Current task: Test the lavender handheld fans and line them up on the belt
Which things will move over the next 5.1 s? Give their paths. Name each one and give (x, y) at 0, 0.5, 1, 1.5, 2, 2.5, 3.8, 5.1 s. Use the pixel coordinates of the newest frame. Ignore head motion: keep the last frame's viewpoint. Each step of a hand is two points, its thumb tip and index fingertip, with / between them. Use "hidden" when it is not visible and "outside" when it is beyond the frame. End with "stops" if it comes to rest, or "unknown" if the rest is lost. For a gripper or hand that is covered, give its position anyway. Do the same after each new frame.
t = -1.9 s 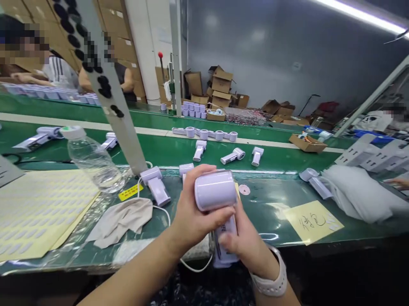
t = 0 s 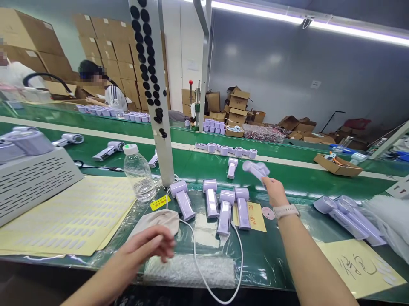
lavender handheld fan: (254, 171) (156, 224) (91, 252) (153, 218) (161, 225) (156, 237) (175, 219) (191, 242)
lavender handheld fan: (262, 171) (177, 208) (123, 226) (175, 208) (182, 212) (175, 218) hidden (232, 250)
lavender handheld fan: (231, 167) (231, 167) (241, 174) (245, 221) stops
white charging cable: (208, 287) (208, 287) (208, 287) (225, 291) outside outside outside outside
left hand: (167, 235)/(173, 241) (146, 215)/(164, 215) (89, 244)/(109, 236) (129, 221)/(164, 211) (134, 220)/(178, 226) (123, 230)/(169, 233) (178, 231)/(185, 216) (201, 250)/(201, 238)
right hand: (257, 177)/(259, 177) (202, 207)/(207, 212) (245, 181)/(246, 184) (238, 225)/(232, 220) (188, 268)/(190, 288) (185, 278)/(181, 301) unknown

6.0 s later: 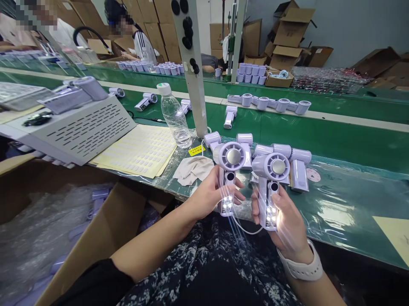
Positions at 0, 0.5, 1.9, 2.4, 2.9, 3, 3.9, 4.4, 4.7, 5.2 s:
lavender handheld fan: (229, 176) (242, 185) (246, 190) (228, 181) (202, 168) (216, 180) (228, 210) (373, 179) hidden hidden
lavender handheld fan: (270, 187) (277, 195) (277, 199) (301, 206) (339, 219) (295, 205) (268, 218) (393, 191) hidden hidden
off-white wiping cloth: (192, 170) (192, 170) (192, 170) (192, 170) (192, 170) (192, 170) (192, 170) (192, 170) (199, 169) (202, 170)
left hand: (239, 185)/(232, 176) (233, 180)/(232, 176) (246, 193)/(238, 179) unknown
right hand: (272, 190)/(260, 188) (285, 188)/(268, 183) (285, 189)/(277, 175) unknown

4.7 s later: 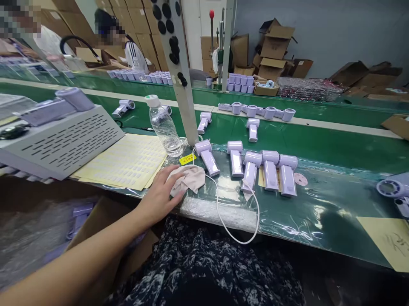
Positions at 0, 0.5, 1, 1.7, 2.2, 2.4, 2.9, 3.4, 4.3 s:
lavender handheld fan: hidden (242, 210) (234, 226) (216, 219) (287, 209) (310, 206) (282, 215) (264, 228) (252, 226)
off-white wiping cloth: (189, 178) (193, 179) (192, 182) (201, 205) (181, 170) (187, 174) (188, 172) (188, 172) (152, 175)
left hand: (183, 190)/(186, 176) (188, 180)/(190, 180) (189, 180)/(190, 177) (210, 182)/(224, 184) (186, 167)/(185, 167) (183, 164)/(186, 163) (187, 167)/(187, 164) (187, 168)/(188, 166) (143, 164)/(141, 162)

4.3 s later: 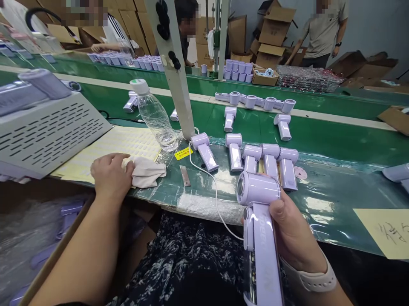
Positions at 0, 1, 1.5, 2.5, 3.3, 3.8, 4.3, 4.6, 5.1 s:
lavender handheld fan: (260, 231) (396, 186) hidden hidden hidden hidden hidden hidden hidden
lavender handheld fan: (283, 126) (283, 126) hidden (162, 181) (166, 188) (156, 193) (165, 194) (173, 196) (232, 209)
lavender handheld fan: (229, 117) (229, 117) hidden (191, 167) (205, 162) (204, 166) (207, 167) (211, 165) (247, 168)
white charging cable: (222, 221) (222, 221) (222, 221) (234, 244) (215, 272) (215, 267) (216, 269) (221, 266) (239, 239)
off-white wiping cloth: (146, 172) (177, 162) stops
left hand: (135, 160)/(132, 158) (174, 190)/(178, 178) (178, 184)/(181, 175) (133, 179)/(181, 172) (140, 186)/(195, 181) (125, 179)/(189, 185) (134, 188)/(194, 189) (137, 190)/(201, 182) (213, 218)/(212, 185)
right hand: (274, 199)/(250, 177) (294, 136)/(298, 132) unknown

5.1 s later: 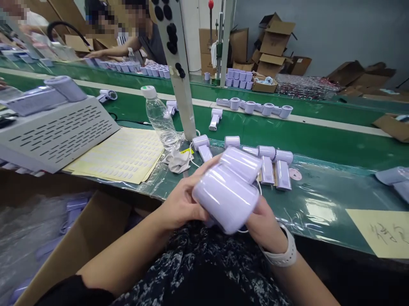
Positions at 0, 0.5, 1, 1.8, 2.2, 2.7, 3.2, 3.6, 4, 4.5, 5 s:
lavender handheld fan: (225, 197) (204, 178) (211, 185) (209, 187) (211, 183) (209, 182) (213, 184) (221, 190) (220, 196) (228, 196) (225, 196)
lavender handheld fan: (242, 166) (251, 187) (239, 187) (244, 195) (243, 190) (250, 189) (254, 189) (255, 199) (259, 205) (265, 203) (257, 202)
left hand: (209, 206)/(209, 179) (219, 198)/(218, 177) (222, 202)/(220, 187) (218, 194)/(218, 189) (221, 191)/(218, 188) (216, 195)/(220, 180) (222, 191)/(216, 178) (215, 187)/(216, 181) (225, 193)/(232, 190) (227, 200)/(226, 180) (227, 198)/(222, 184)
right hand: (231, 206)/(228, 179) (250, 200)/(244, 187) (237, 197)/(231, 187) (246, 198)/(238, 200) (243, 192)/(237, 193) (251, 197)/(241, 193) (259, 187)/(246, 193) (267, 200)/(250, 194) (268, 193)/(255, 206) (276, 192)/(266, 182) (263, 190)/(253, 177)

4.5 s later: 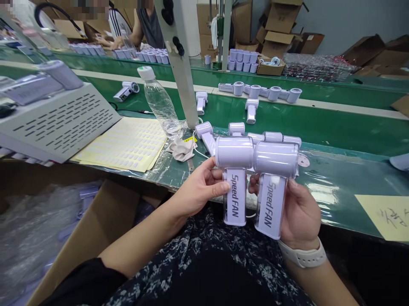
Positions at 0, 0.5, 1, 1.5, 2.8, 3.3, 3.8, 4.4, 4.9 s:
lavender handheld fan: (235, 177) (232, 178) (217, 212) (187, 181) (347, 158) (407, 164) (407, 164) (407, 164) hidden
lavender handheld fan: (273, 184) (264, 184) (274, 217) hidden (358, 174) outside outside outside hidden
lavender handheld fan: (252, 109) (252, 109) (252, 109) (252, 109) (252, 109) (252, 109) (217, 70) (211, 165) (192, 153)
lavender handheld fan: (201, 102) (201, 102) (201, 102) (201, 102) (201, 102) (201, 102) (196, 56) (227, 155) (213, 146)
white charging cable: (251, 215) (251, 215) (251, 215) (251, 215) (251, 215) (251, 215) (251, 215) (251, 215) (235, 231)
left hand: (233, 183)/(231, 164) (233, 181)/(227, 169) (225, 201)/(217, 178) (201, 157)/(189, 132) (227, 160)/(225, 145) (206, 163)/(210, 160) (205, 168)/(210, 165) (206, 150)/(220, 159) (168, 148)/(204, 154)
right hand: (284, 175)/(274, 165) (270, 174)/(259, 161) (273, 225)/(287, 183) unknown

